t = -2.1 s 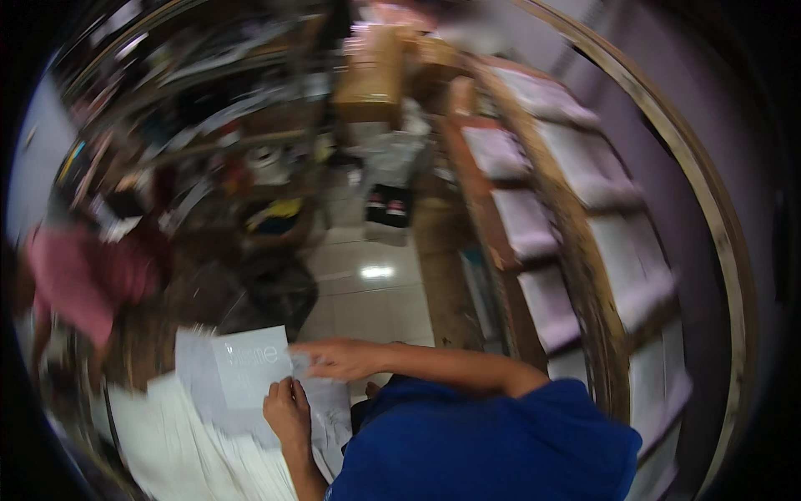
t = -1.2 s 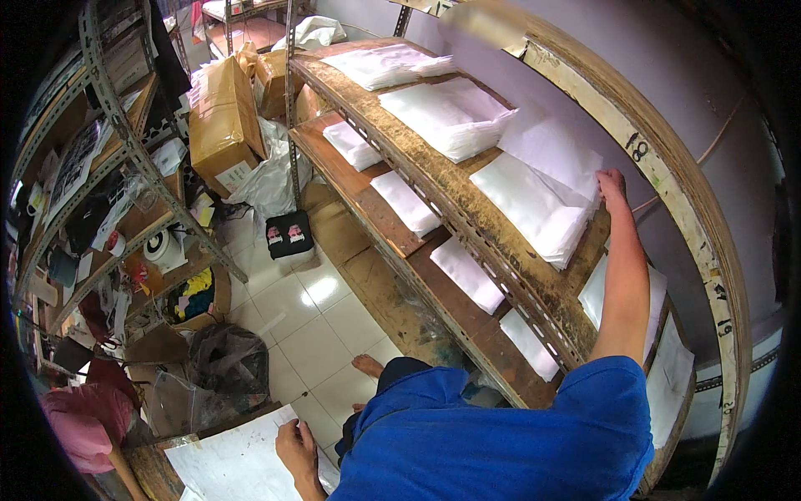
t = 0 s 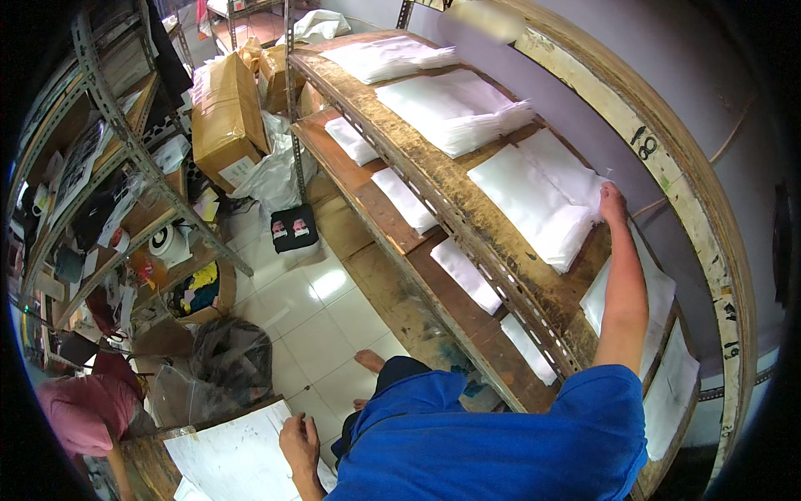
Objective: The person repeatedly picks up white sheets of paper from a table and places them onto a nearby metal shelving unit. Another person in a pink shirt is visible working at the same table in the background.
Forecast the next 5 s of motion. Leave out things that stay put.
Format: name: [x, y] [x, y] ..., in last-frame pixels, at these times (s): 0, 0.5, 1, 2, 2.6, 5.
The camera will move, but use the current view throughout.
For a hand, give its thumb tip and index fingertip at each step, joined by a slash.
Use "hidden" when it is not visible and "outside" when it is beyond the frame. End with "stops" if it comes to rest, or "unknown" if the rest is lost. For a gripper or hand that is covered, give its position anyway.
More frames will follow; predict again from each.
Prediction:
translucent white printed sheet: [563, 169] hidden hidden hidden [559, 185] hidden
translucent white printed sheet: hidden hidden hidden outside [245, 419] hidden
left hand: [309, 421]/[303, 417] [286, 445]/[278, 442] outside outside [292, 422]/[279, 412] [281, 463]/[266, 461]
right hand: [604, 190]/[605, 187] [515, 100]/[514, 91] [214, 292]/[207, 287] [300, 388]/[295, 383] [278, 381]/[271, 377] [328, 292]/[329, 297]

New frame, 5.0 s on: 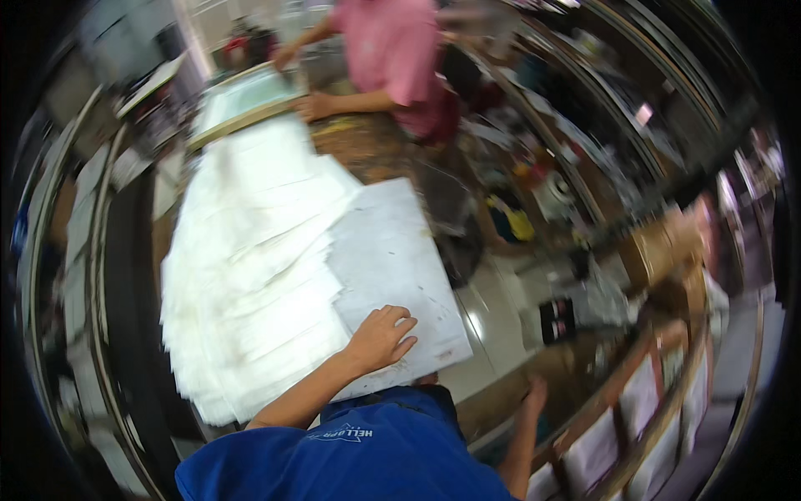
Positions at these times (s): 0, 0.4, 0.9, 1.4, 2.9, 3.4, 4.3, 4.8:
translucent white printed sheet: hidden [243, 110] [243, 110] [243, 110] [453, 293] [492, 299] [692, 391] [656, 455]
left hand: [406, 341]/[407, 324] [372, 329]/[357, 309] [368, 326]/[353, 310] [334, 280]/[323, 268] [434, 290]/[446, 282] [441, 277]/[459, 271] [497, 261]/[500, 267] [519, 281]/[518, 286]
right hand: [538, 376]/[531, 374] [500, 366]/[497, 367] [495, 344]/[493, 345] [497, 354]/[499, 357] [504, 295]/[504, 283] [538, 328]/[540, 317] [693, 430]/[693, 429] [646, 496]/[648, 498]

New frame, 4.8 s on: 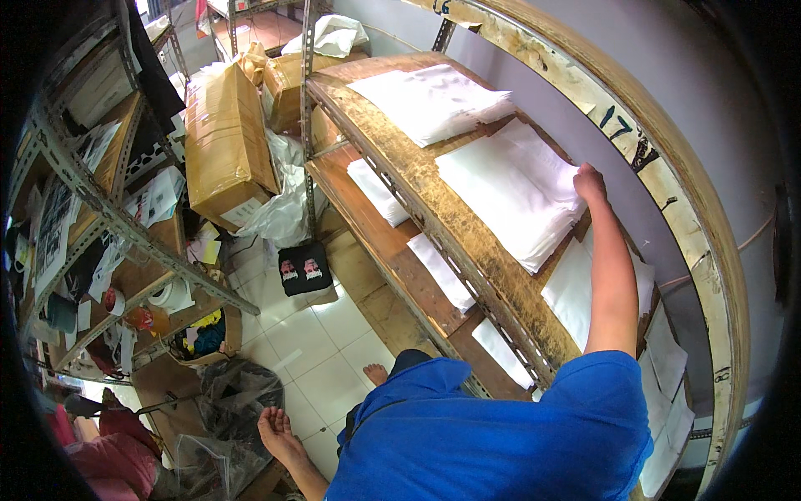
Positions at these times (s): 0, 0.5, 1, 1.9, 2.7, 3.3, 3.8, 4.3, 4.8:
translucent white printed sheet: [526, 169] [535, 166] [544, 166] [544, 166] [544, 166] hidden hidden hidden hidden
translucent white printed sheet: hidden hidden hidden outside [243, 494] [437, 200] [503, 189] [508, 191] hidden
left hand: [260, 419]/[266, 410] [265, 413]/[271, 404] [265, 425]/[271, 414] outside outside [293, 469]/[284, 463] [304, 463]/[298, 456] [307, 469]/[301, 464] outside
right hand: [580, 176]/[582, 170] [582, 190]/[583, 187] [533, 193]/[542, 193] [390, 179]/[379, 162] outside/[265, 492] [507, 171]/[506, 168] [553, 208]/[557, 204] [560, 206]/[568, 202] [331, 281]/[328, 266]

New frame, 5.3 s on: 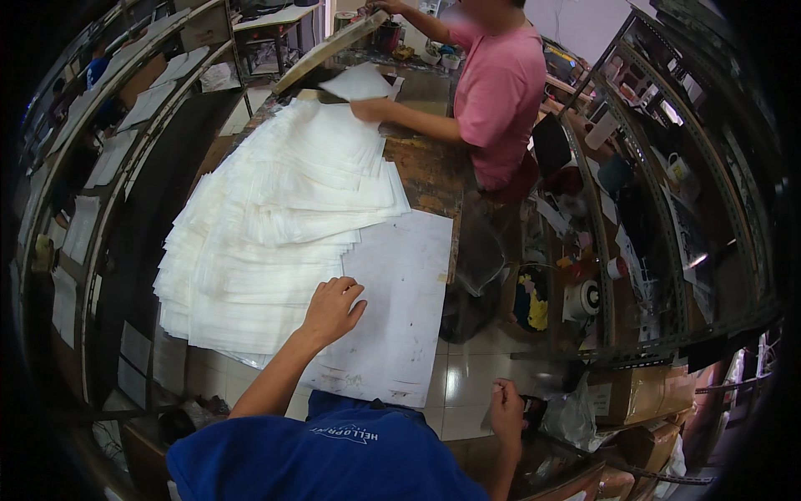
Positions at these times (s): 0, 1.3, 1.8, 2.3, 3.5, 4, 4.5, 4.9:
translucent white printed sheet: [357, 84] [479, 317] [605, 452] hidden outside stops
translucent white printed sheet: hidden hidden hidden hidden hidden hidden [367, 197] [378, 240]
left hand: [361, 304]/[361, 290] [455, 346]/[460, 342] [521, 423]/[536, 416] [513, 426]/[516, 419] [518, 424]/[522, 418] [451, 346]/[451, 335] [360, 280]/[354, 259] [367, 275]/[366, 271]
right hand: [497, 389]/[496, 387] [484, 366]/[492, 351] [600, 459]/[607, 452] unknown

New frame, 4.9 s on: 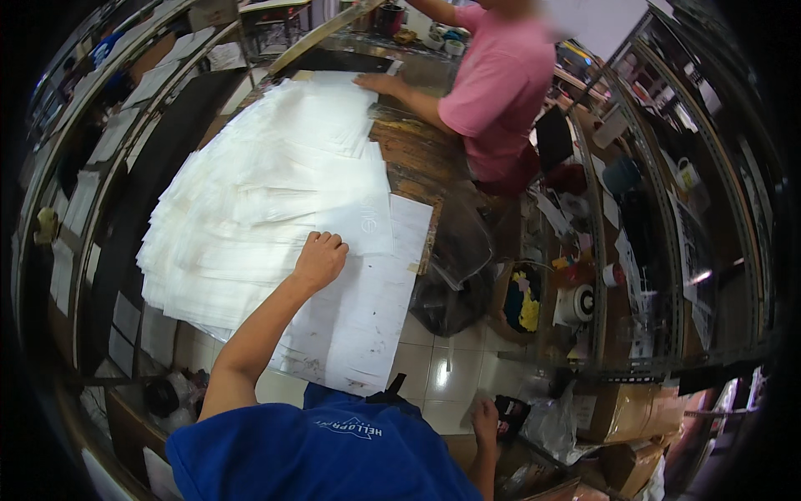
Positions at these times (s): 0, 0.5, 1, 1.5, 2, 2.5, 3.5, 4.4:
translucent white printed sheet: [354, 222] [384, 245] [528, 432] outside outside outside hidden hidden
translucent white printed sheet: hidden hidden hidden hidden hidden hidden [331, 136] [395, 230]
left hand: [341, 257]/[340, 252] [386, 286]/[383, 286] [489, 414]/[495, 408] [459, 398]/[461, 392] [468, 402]/[472, 397] [462, 402]/[464, 395] [339, 309]/[336, 289] [373, 260]/[373, 258]
right hand: [477, 401]/[474, 403] [446, 352]/[455, 333] [552, 440]/[557, 433] unknown

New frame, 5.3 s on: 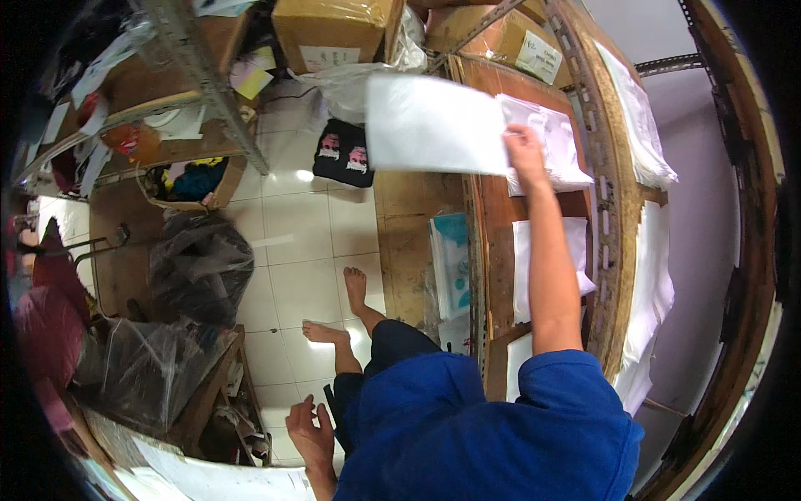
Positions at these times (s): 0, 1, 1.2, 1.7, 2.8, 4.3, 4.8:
translucent white printed sheet: [436, 127] [550, 155] [550, 158] [551, 142] hidden hidden hidden
translucent white printed sheet: hidden hidden hidden hidden outside [467, 155] [537, 139]
left hand: [320, 408]/[311, 399] [339, 374]/[334, 368] [340, 374]/[334, 366] [331, 378]/[326, 370] [257, 459]/[237, 458] [324, 395]/[316, 387] [336, 393]/[330, 388]
right hand: [502, 139]/[503, 134] [579, 184]/[584, 188] [575, 186]/[580, 190] [542, 151]/[549, 152] [460, 134]/[465, 117] [480, 143]/[483, 139] [535, 154]/[537, 157]

